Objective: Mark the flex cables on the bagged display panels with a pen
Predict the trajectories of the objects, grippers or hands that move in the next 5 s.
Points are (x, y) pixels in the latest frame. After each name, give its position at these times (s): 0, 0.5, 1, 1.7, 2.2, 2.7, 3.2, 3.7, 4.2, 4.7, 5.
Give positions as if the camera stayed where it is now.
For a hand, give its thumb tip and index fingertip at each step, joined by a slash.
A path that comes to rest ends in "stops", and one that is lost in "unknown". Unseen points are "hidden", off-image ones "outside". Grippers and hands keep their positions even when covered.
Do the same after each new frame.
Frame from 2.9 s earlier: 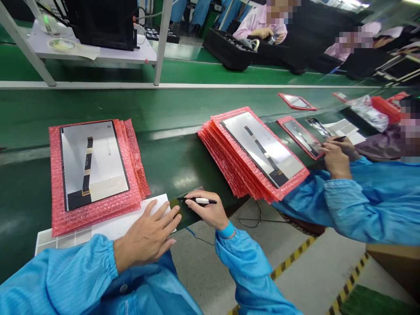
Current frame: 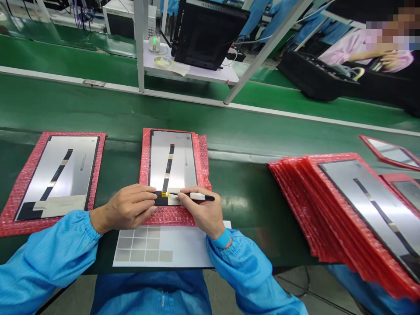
black and white pen-like tweezers: (195, 196) (194, 197) (200, 193) (200, 192) (223, 242) (201, 261) (201, 260) (200, 259) (200, 259) (202, 263) (199, 263)
left hand: (153, 206)/(158, 205) (156, 216)/(167, 203) (157, 236)/(172, 204) (153, 225)/(170, 201) (143, 283)/(171, 266) (145, 294)/(173, 268) stops
right hand: (180, 193)/(180, 194) (180, 193)/(179, 195) (183, 188)/(184, 191) (184, 189)/(186, 191) (202, 240)/(201, 236) (186, 257)/(184, 254) (185, 255)/(184, 253) (185, 255)/(183, 254) (184, 256)/(183, 254) (187, 261)/(186, 258) (184, 261)/(183, 258)

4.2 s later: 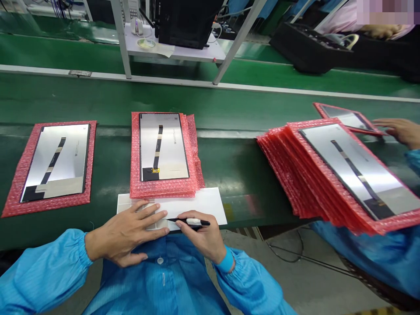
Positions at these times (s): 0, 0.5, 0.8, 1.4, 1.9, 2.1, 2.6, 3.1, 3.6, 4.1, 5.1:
black and white pen-like tweezers: (191, 221) (193, 224) (191, 224) (220, 183) (188, 165) (187, 165) (186, 164) (186, 165) (185, 165) (185, 165) (192, 160)
grey square sticker: (163, 224) (163, 224) (164, 226) (178, 185) (158, 171) stops
left hand: (144, 254)/(169, 231) (143, 255)/(169, 231) (143, 255)/(169, 231) (144, 231)/(162, 214) (146, 183)/(152, 176) (146, 182)/(152, 175) (145, 182)/(152, 175) (146, 190)/(156, 175) (147, 189)/(156, 175) (150, 200)/(162, 175) (145, 198)/(161, 174)
right hand: (178, 221)/(177, 219) (180, 223)/(179, 221) (178, 224)/(177, 222) (198, 182)/(200, 182) (174, 167)/(176, 168) (174, 167)/(175, 168) (172, 166)/(175, 167) (172, 166)/(174, 167) (172, 167)/(174, 168) (172, 167)/(174, 168) (177, 159)/(180, 162)

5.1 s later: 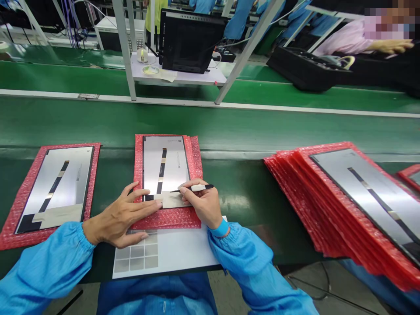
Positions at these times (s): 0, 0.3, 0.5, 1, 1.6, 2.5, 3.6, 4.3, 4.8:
black and white pen-like tweezers: (196, 188) (196, 188) (196, 188) (196, 189) (212, 174) (207, 185) (195, 197) stops
left hand: (145, 230)/(162, 204) (144, 223)/(156, 198) (148, 224)/(159, 195) (150, 232)/(168, 206) (140, 171)/(134, 172) (140, 170)/(134, 181) (138, 169)/(130, 180) (143, 166)/(139, 169) (149, 168)/(148, 167)
right hand: (180, 187)/(183, 189) (180, 188)/(183, 189) (179, 189)/(183, 189) (180, 188)/(183, 190) (199, 179)/(197, 181) (189, 192)/(192, 184) (181, 214)/(181, 187) (180, 214)/(180, 186) (184, 202)/(182, 183)

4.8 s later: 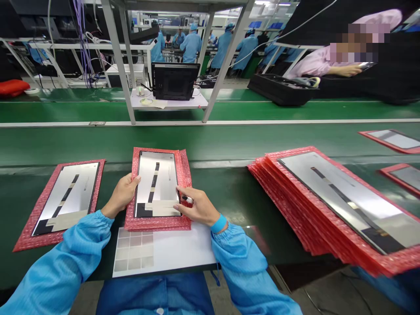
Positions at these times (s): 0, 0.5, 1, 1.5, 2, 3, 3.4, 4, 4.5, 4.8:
black and white pen-like tweezers: (186, 199) (193, 195) (195, 191) (195, 190) (200, 189) (267, 250) (258, 247) (260, 250) stops
display panel on red bubble bag: (157, 185) (142, 185) (55, 196) (54, 197) (133, 170) stops
grey square sticker: (149, 207) (132, 207) (41, 220) (43, 221) (47, 220) stops
left hand: (143, 176)/(144, 177) (132, 177)/(131, 175) (54, 193)/(53, 192) (56, 191)/(56, 194) (50, 193)/(43, 190) (228, 290)/(235, 257) (226, 287)/(234, 256) (226, 285)/(233, 256) stops
right hand: (174, 205)/(173, 189) (178, 198)/(177, 183) (183, 190)/(182, 183) (182, 189)/(182, 185) (186, 186)/(185, 183) (245, 244)/(243, 239) (238, 243)/(236, 240) (238, 244)/(237, 243) (238, 244)/(236, 242) (240, 243)/(241, 242)

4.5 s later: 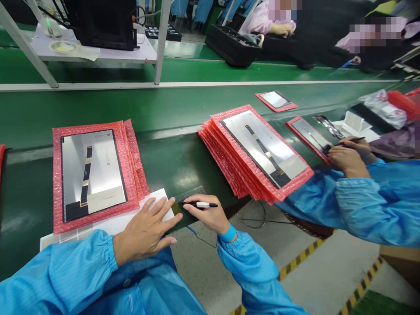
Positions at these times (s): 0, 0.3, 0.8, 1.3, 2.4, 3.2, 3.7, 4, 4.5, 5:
black and white pen-like tweezers: (200, 205) (202, 203) (201, 205) (201, 204) (176, 188) (112, 193) stops
white sheet of grey stickers: (110, 227) (110, 227) (110, 227) (110, 227) hidden (101, 234) stops
small yellow tape piece: (177, 207) (177, 207) (177, 207) (177, 206) (129, 197) (66, 203) (71, 202) (73, 201) (77, 201) (82, 201)
right hand: (184, 205)/(183, 203) (186, 204)/(187, 202) (184, 206)/(185, 205) (184, 205)/(186, 205) (153, 189)/(162, 190) (94, 194)/(102, 195) stops

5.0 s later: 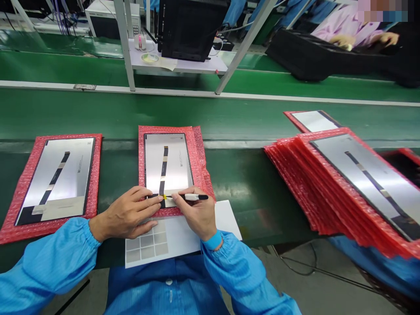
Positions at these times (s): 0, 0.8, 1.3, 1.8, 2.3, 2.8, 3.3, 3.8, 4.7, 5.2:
black and white pen-like tweezers: (190, 197) (197, 196) (196, 193) (211, 205) (197, 227) (190, 224) (190, 223) (194, 230) (196, 226) (202, 194)
grey square sticker: (160, 227) (160, 227) (160, 227) (160, 227) (160, 227) (160, 227) (160, 227) (160, 227) (160, 230) (167, 198)
left hand: (154, 219)/(163, 207) (159, 238)/(170, 204) (154, 226)/(162, 206) (142, 224)/(150, 222) (158, 269)/(168, 247) (159, 274)/(168, 247) (160, 276)/(169, 249) (160, 271)/(171, 244) (160, 264)/(166, 244) (156, 212)/(157, 210)
right hand: (174, 193)/(177, 197) (178, 188)/(182, 194) (180, 188)/(183, 193) (190, 203)/(193, 203) (181, 225)/(181, 224) (176, 221)/(176, 221) (176, 221)/(176, 221) (178, 228)/(176, 227) (178, 222)/(180, 224) (182, 193)/(189, 194)

